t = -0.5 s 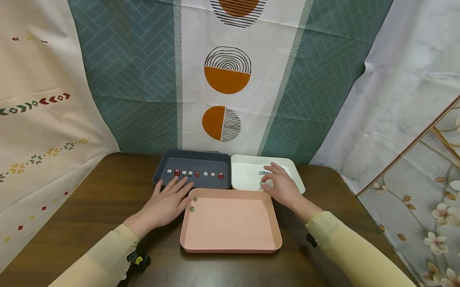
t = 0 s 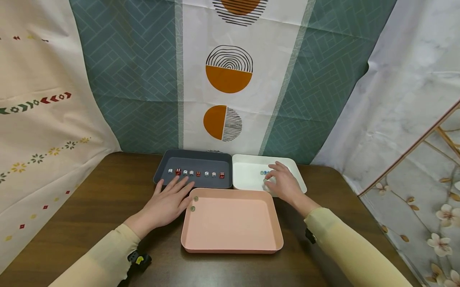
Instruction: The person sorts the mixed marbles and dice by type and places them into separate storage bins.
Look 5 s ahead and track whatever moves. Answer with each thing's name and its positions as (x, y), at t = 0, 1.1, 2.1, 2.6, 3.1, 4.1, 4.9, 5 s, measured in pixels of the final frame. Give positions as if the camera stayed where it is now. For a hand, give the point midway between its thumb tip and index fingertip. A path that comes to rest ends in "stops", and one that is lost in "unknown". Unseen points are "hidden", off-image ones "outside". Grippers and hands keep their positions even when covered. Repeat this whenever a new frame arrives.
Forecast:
green glass marble: (265, 181) (266, 179) (250, 166) stops
right hand: (265, 182) (265, 181) (266, 181) (265, 181) (253, 186) (220, 197) (206, 200) (204, 202)

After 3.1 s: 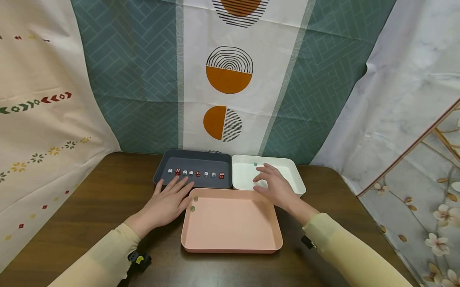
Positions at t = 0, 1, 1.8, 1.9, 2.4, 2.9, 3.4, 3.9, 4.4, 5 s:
right hand: (253, 186) (219, 197) (206, 200) (204, 202) (198, 204) (194, 205) (191, 208) stops

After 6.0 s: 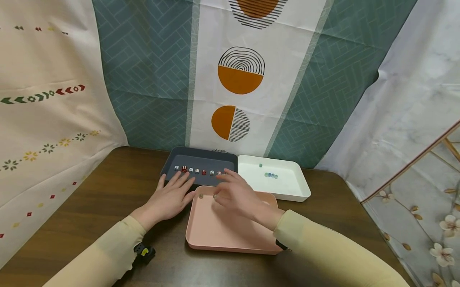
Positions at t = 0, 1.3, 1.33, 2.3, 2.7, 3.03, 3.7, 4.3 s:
green glass marble: (215, 196) (259, 178) (260, 178) (261, 178) (261, 178) (261, 177) (261, 177) (246, 175)
right hand: (213, 198) (258, 181) stops

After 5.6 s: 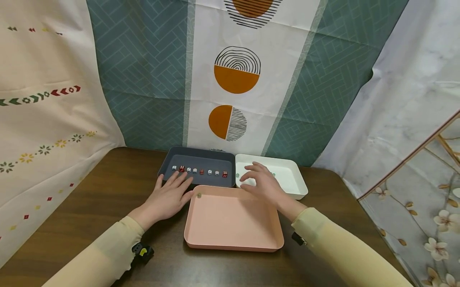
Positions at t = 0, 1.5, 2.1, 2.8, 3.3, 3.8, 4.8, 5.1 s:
green glass marble: (199, 195) (199, 195) (199, 195) (199, 195) (199, 195) (198, 199) (198, 196) (207, 188)
right hand: (240, 185) (214, 191) (207, 194) (200, 197) (196, 198) (196, 201) (196, 196) (205, 192)

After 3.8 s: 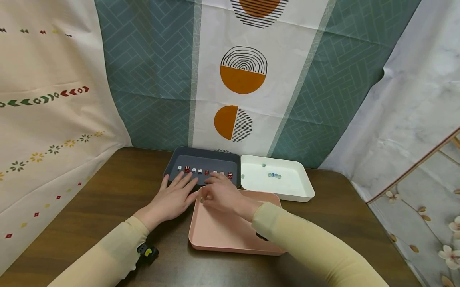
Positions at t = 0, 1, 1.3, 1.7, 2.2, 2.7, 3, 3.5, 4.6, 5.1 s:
green glass marble: (203, 199) (203, 197) (212, 189) (225, 185) (239, 180) (252, 177) (255, 175) (253, 177) (248, 176) (245, 178)
right hand: (201, 202) (201, 197) (210, 193) (222, 187) (237, 182) (250, 177) (254, 176) (252, 178) (247, 177) (252, 176)

